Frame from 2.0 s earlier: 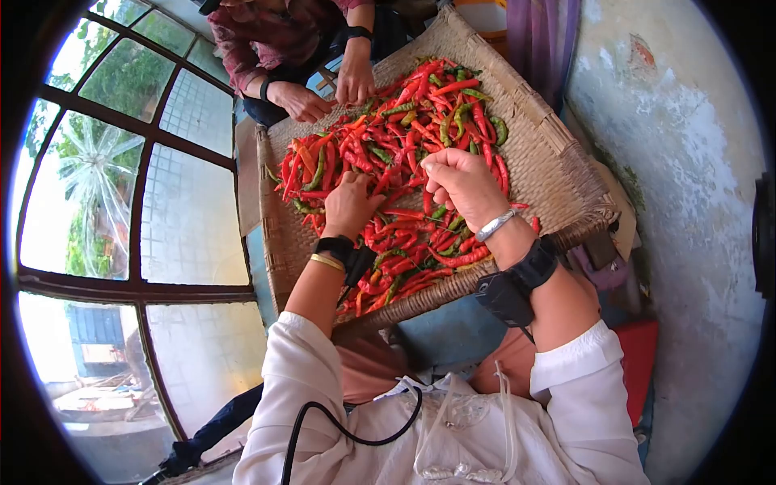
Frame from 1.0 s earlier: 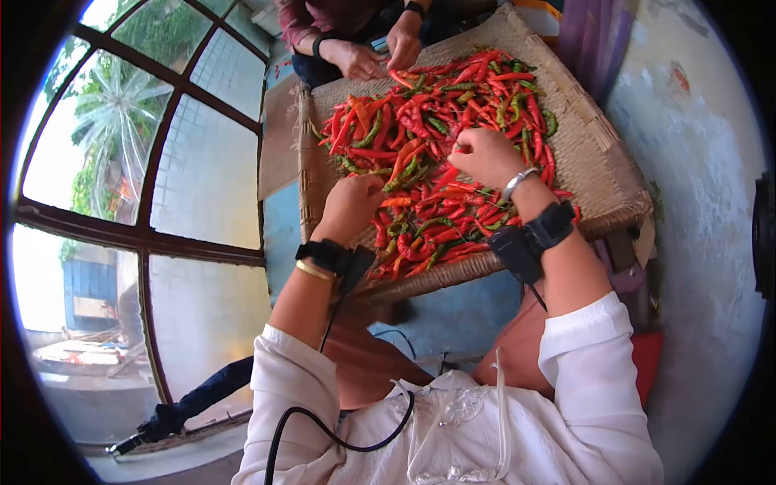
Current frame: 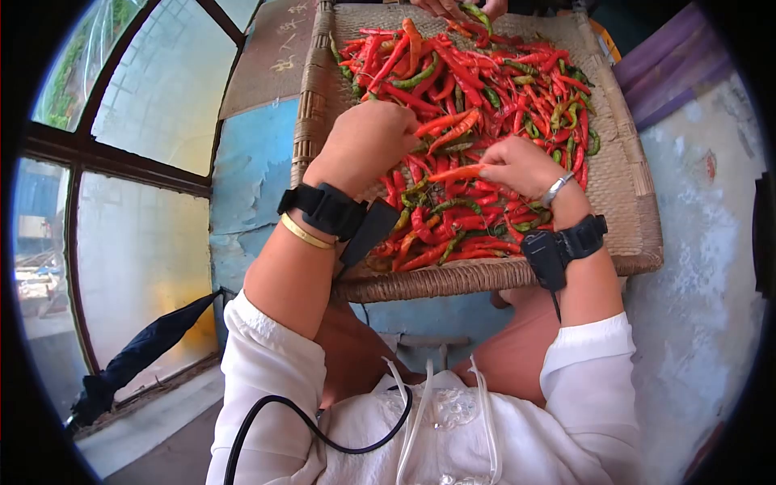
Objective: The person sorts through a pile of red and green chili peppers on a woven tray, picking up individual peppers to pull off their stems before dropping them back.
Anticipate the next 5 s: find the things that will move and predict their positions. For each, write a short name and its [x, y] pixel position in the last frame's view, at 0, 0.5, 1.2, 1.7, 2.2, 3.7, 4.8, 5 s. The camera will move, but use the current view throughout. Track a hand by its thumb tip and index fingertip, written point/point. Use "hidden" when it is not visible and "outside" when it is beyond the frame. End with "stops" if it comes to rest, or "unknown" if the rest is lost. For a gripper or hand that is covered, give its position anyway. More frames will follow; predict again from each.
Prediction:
left hand: [415, 145]/[409, 137] [408, 138]/[399, 131] [446, 152]/[452, 117] [435, 158]/[427, 150] [398, 114]/[391, 110] [415, 132]/[407, 119] [426, 124]/[433, 115] [435, 124]/[442, 116]
right hand: [483, 173]/[483, 170] [445, 189]/[438, 175] [465, 114]/[457, 125] [486, 112]/[482, 115] [423, 175]/[415, 166] [424, 190]/[415, 183] [449, 149]/[444, 150] [452, 147]/[455, 160]

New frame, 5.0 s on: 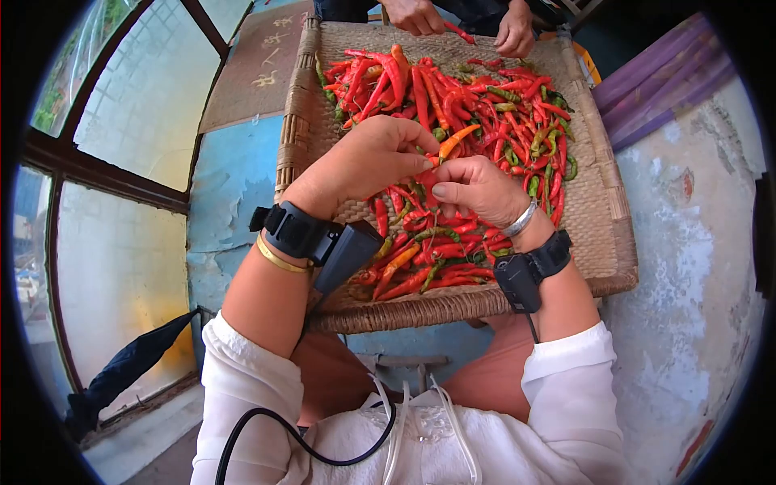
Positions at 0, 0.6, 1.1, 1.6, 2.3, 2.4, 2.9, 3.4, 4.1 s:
slender red chili pepper: hidden hidden [464, 194] [480, 188] hidden hidden hidden hidden hidden
left hand: [421, 159]/[427, 150] [444, 109]/[443, 93] [456, 165]/[456, 155] [442, 185]/[438, 181] [442, 191]/[437, 186] [441, 192]/[437, 185] [444, 196]/[439, 188] [444, 202]/[442, 191] [450, 181]/[445, 170]
right hand: [436, 182]/[438, 194] [461, 157]/[463, 162] [485, 204]/[491, 199] [506, 189]/[509, 195] [529, 164]/[539, 138] [524, 162]/[537, 135] [512, 160]/[516, 148] [485, 157]/[491, 126] [487, 146]/[496, 143]

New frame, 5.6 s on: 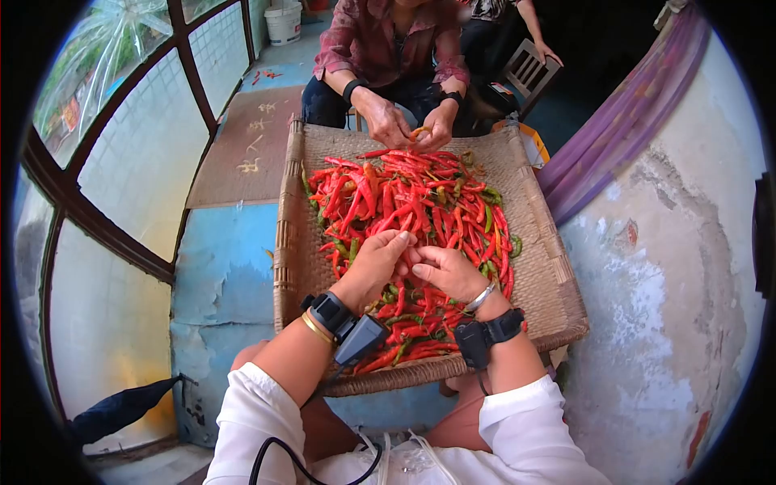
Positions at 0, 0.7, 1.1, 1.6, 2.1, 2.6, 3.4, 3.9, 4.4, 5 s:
long red chili pepper: [406, 252] [437, 196] hidden hidden hidden hidden hidden hidden hidden hidden
curved red chili pepper: hidden hidden hidden hidden hidden hidden hidden hidden [424, 209] [416, 242]
left hand: [406, 234]/[416, 244] [402, 236]/[397, 227] [412, 247]/[414, 241] [417, 251]/[419, 250] [408, 251]/[409, 248] [401, 268]/[401, 259] [390, 281]/[388, 275] [394, 275]/[388, 268] [400, 273]/[395, 266] [413, 250]/[417, 253]
right hand: [418, 265]/[413, 259] [450, 223]/[444, 215] [439, 247]/[441, 235] [439, 240]/[435, 220] [463, 206]/[467, 218] [431, 258]/[428, 258] [440, 295]/[448, 298] [429, 245]/[431, 232] [424, 236]/[427, 225] [421, 268]/[417, 260]

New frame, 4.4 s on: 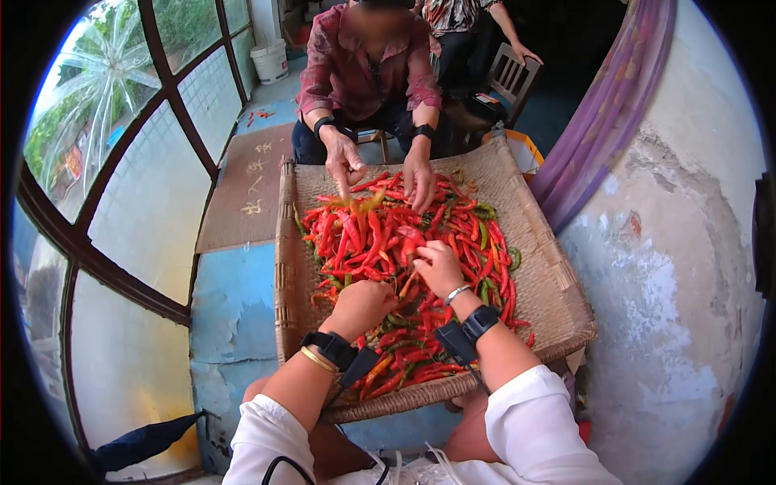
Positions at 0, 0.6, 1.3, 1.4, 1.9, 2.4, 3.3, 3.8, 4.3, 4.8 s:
curved red chili pepper: [412, 236] [402, 271] [400, 279] [402, 280] [401, 286] hidden hidden hidden hidden hidden
long yellow-green chili pepper: hidden [346, 242] [346, 242] [346, 242] [346, 242] [346, 242] [353, 254] [364, 273] [376, 296] [376, 296]
left hand: [392, 302]/[388, 296] [400, 280]/[406, 282] [398, 278]/[399, 276] [399, 277]/[400, 276] [387, 274]/[391, 270] [403, 330]/[413, 313] [357, 268]/[322, 234] [359, 298]/[356, 274] [342, 319]/[343, 297] [371, 317]/[374, 306]
right hand: [416, 263]/[418, 251] [409, 296]/[405, 289] [411, 297]/[414, 280] [413, 299]/[415, 282] [414, 308]/[408, 286] [451, 235]/[456, 217] [406, 282]/[414, 252] [393, 292]/[394, 264] [410, 293]/[407, 281] [410, 321]/[408, 306]

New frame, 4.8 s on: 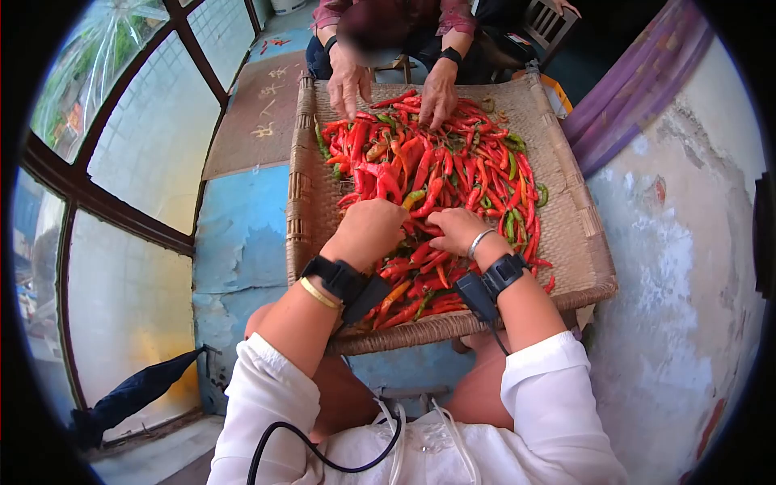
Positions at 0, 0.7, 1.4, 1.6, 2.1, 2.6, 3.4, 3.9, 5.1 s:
long yellow-green chili pepper: [412, 199] [412, 199] [422, 202] [417, 221] [464, 166] [455, 114] hidden hidden hidden
left hand: [395, 234]/[398, 222] [427, 232]/[429, 219] [405, 227]/[399, 213] [414, 231]/[416, 215] [407, 199]/[404, 185] [408, 226]/[409, 206] [406, 212]/[407, 201] [408, 221]/[406, 214] [424, 249]/[425, 235]
right hand: [434, 244]/[433, 227] [453, 253]/[447, 251] [449, 204]/[448, 194] [438, 221]/[435, 214] [465, 186]/[458, 188] [439, 210]/[434, 200] [438, 216]/[437, 205] [456, 201]/[453, 202] [444, 243]/[444, 239]

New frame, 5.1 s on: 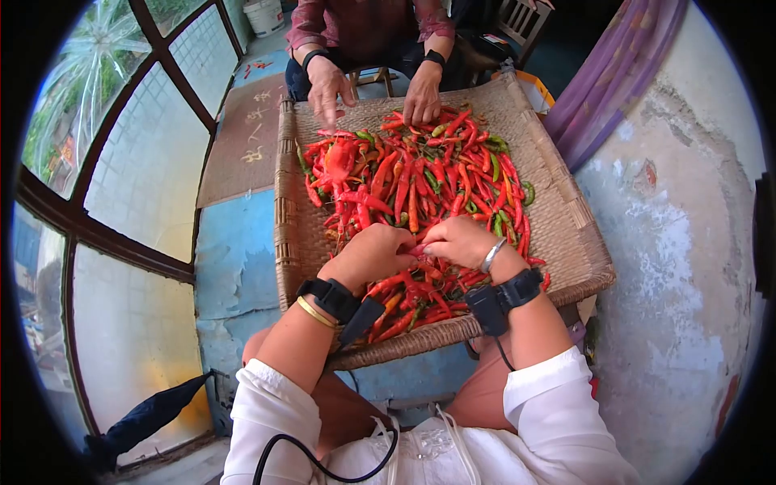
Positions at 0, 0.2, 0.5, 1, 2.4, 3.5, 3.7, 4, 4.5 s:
plump red chili pepper: [418, 250] [436, 244] [446, 235] [445, 229] hidden hidden hidden hidden hidden
left hand: [409, 261]/[409, 247] [405, 256]/[408, 244] [402, 248]/[408, 241] [396, 224]/[394, 226] [391, 245]/[392, 240] [387, 238]/[382, 230] [390, 241]/[384, 232] [395, 246]/[386, 232] [401, 247]/[395, 234]
right hand: [427, 253]/[428, 249] [449, 240]/[449, 244] [458, 229]/[459, 236] [461, 217]/[455, 221] [413, 243]/[405, 232] [414, 218]/[409, 200] [408, 233]/[406, 218] [400, 233]/[404, 225] [409, 221]/[408, 215]

